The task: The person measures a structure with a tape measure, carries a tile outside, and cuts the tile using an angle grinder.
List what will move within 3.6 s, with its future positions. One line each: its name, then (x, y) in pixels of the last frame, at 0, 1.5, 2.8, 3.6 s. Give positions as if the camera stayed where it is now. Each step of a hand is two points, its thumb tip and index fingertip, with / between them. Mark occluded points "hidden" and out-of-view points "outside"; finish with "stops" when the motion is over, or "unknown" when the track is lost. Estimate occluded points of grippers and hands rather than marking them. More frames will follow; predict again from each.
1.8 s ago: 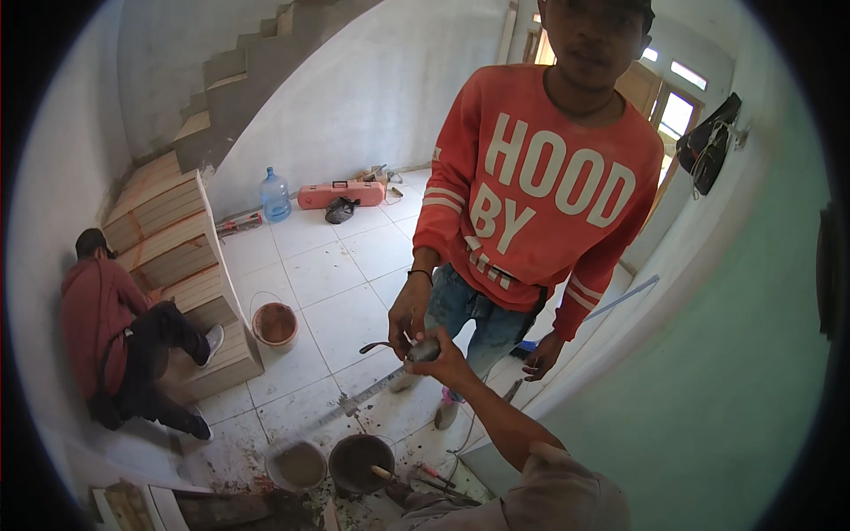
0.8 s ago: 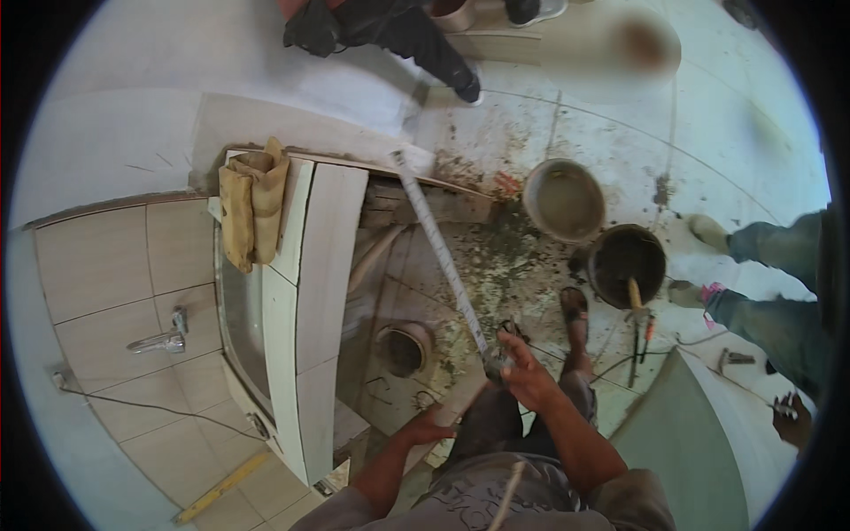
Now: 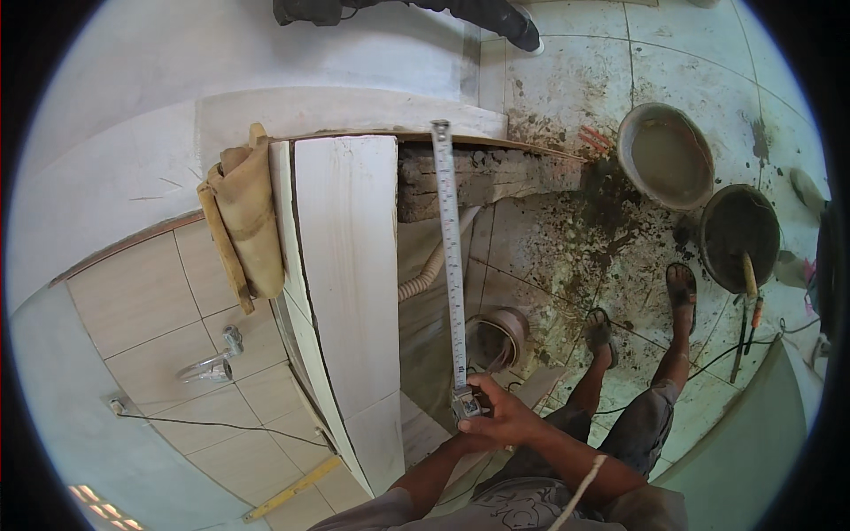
tape measure: (466, 404) (405, 413) stops
right hand: (460, 427)/(463, 387) (395, 440)/(406, 393) (394, 434)/(408, 391) (392, 432)/(407, 386)

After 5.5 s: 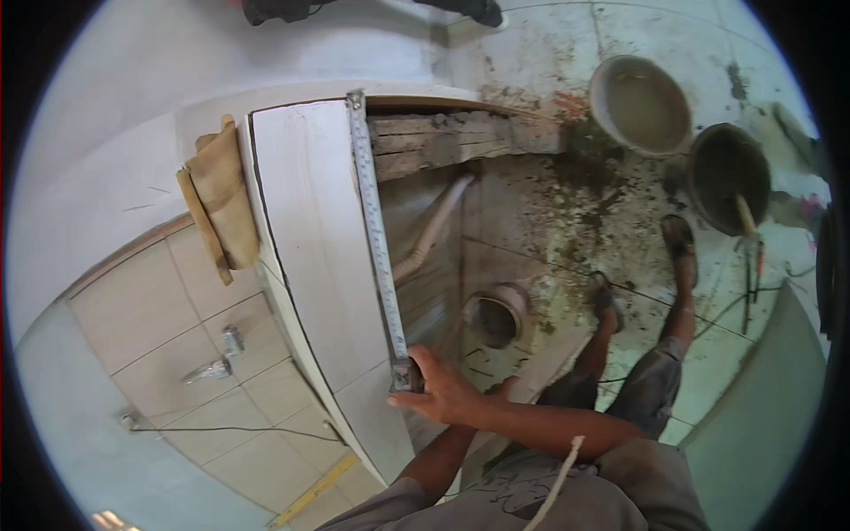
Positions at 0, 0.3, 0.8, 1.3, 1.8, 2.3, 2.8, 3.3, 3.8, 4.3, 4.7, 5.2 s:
tape measure: (405, 376) (526, 375) (751, 484) hidden (705, 253) (777, 355) hidden hidden hidden hidden hidden hidden
long pale ceramic tile strip: (534, 381) (527, 386) (572, 359) (625, 360) (576, 393) (579, 358) (650, 276) (729, 261) (722, 328) (744, 386) hidden hidden
left hand: (517, 414)/(512, 382) (549, 392)/(540, 346) (571, 395)/(556, 340) (633, 399)/(606, 346) (588, 423)/(561, 385) (587, 393)/(565, 353) (642, 350)/(622, 267) (710, 371)/(687, 275) (715, 418)/(689, 328) (719, 460)/(729, 376) unknown
right hand: (393, 399)/(405, 354) (523, 349)/(541, 314) (794, 381)/(786, 368) unknown

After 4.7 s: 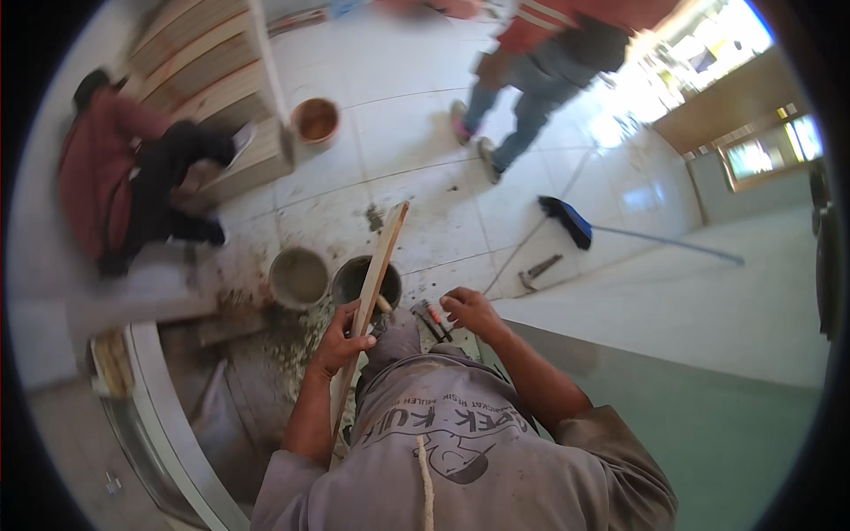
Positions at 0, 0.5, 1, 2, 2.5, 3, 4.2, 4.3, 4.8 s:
long pale ceramic tile strip: (371, 299) (512, 212) (551, 96) (637, 143) (644, 107) (678, 53) (722, 80) (725, 92) (718, 130)
left hand: (372, 343)/(363, 305) (479, 259)/(484, 206) (534, 120)/(530, 85) (597, 48)/(591, 49) (624, 36)/(620, 36) (670, 47)/(670, 49) (721, 74)/(718, 79) (725, 86)/(720, 89) (721, 126)/(712, 120)
right hand: (442, 298)/(443, 302) (501, 213)/(486, 222) (537, 99)/(530, 102) (632, 138)/(632, 147) (641, 103)/(640, 108) (677, 48)/(678, 50) (716, 127)/(714, 127) (717, 134)/(716, 134) (746, 170)/(744, 172)

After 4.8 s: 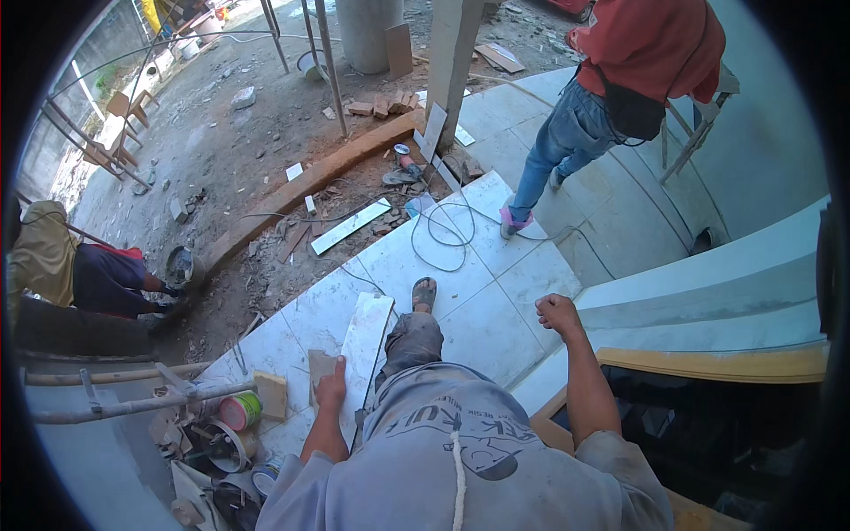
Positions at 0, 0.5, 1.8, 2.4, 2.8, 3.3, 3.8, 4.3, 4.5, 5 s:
long pale ceramic tile strip: (361, 361) (408, 212) (498, 151) (503, 109) (535, 81) (560, 80) (565, 85) (571, 94) (567, 98) (574, 120)
left hand: (343, 359)/(337, 379) (392, 200)/(381, 235) (492, 144)/(495, 174) (495, 91)/(495, 117) (518, 68)/(520, 91) (532, 66)/(537, 87) (541, 71)/(549, 93) (545, 76)/(553, 99) (539, 77)/(546, 100) unknown
right hand: (536, 302)/(537, 306) (539, 128)/(543, 127) (534, 64)/(530, 64) (557, 56)/(554, 54) (552, 49)/(547, 48) (549, 44)/(545, 44) (547, 39)/(544, 40) (572, 68)/(575, 71) (579, 79)/(582, 82) (587, 61)/(585, 65)

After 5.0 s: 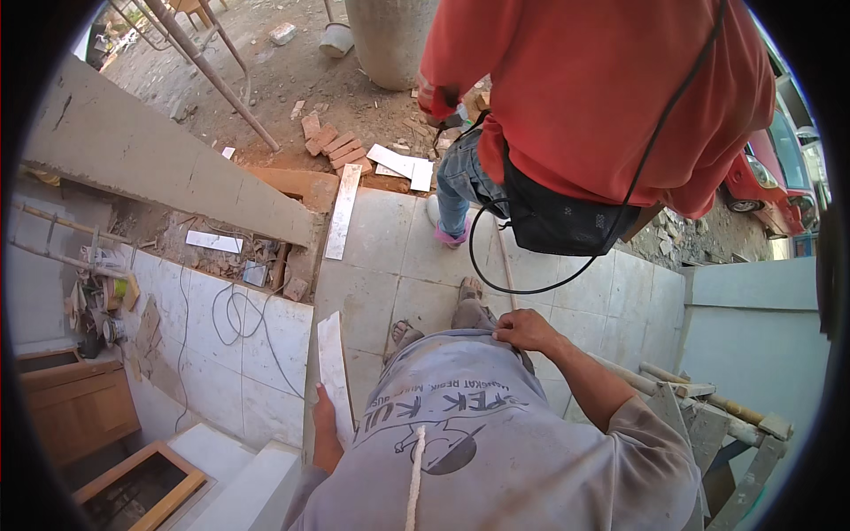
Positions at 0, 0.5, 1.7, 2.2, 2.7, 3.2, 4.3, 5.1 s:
long pale ceramic tile strip: (337, 386) (329, 406) (312, 246) (345, 229) (344, 256) (315, 304) (312, 260) hidden
right hand: (500, 336)/(502, 332) (451, 351)/(452, 347) (554, 151)/(558, 151) (463, 69)/(459, 77) outside (319, 61)/(323, 62) (454, 154)/(463, 154) outside/(255, 20)

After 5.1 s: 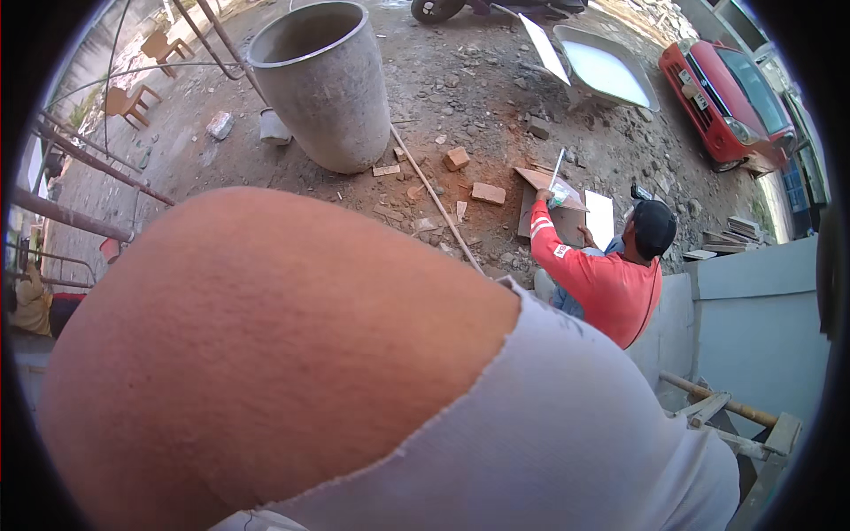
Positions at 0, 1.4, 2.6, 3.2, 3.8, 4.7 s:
long pale ceramic tile strip: hidden (395, 459) (333, 525) (317, 530) (293, 527) (234, 499)
left hand: (331, 421)/(339, 444) (379, 474)/(412, 482) outside outside outside (218, 501)/(241, 510)
right hand: (179, 434)/(180, 399) (442, 347)/(440, 338) (335, 468)/(336, 463) outside unknown

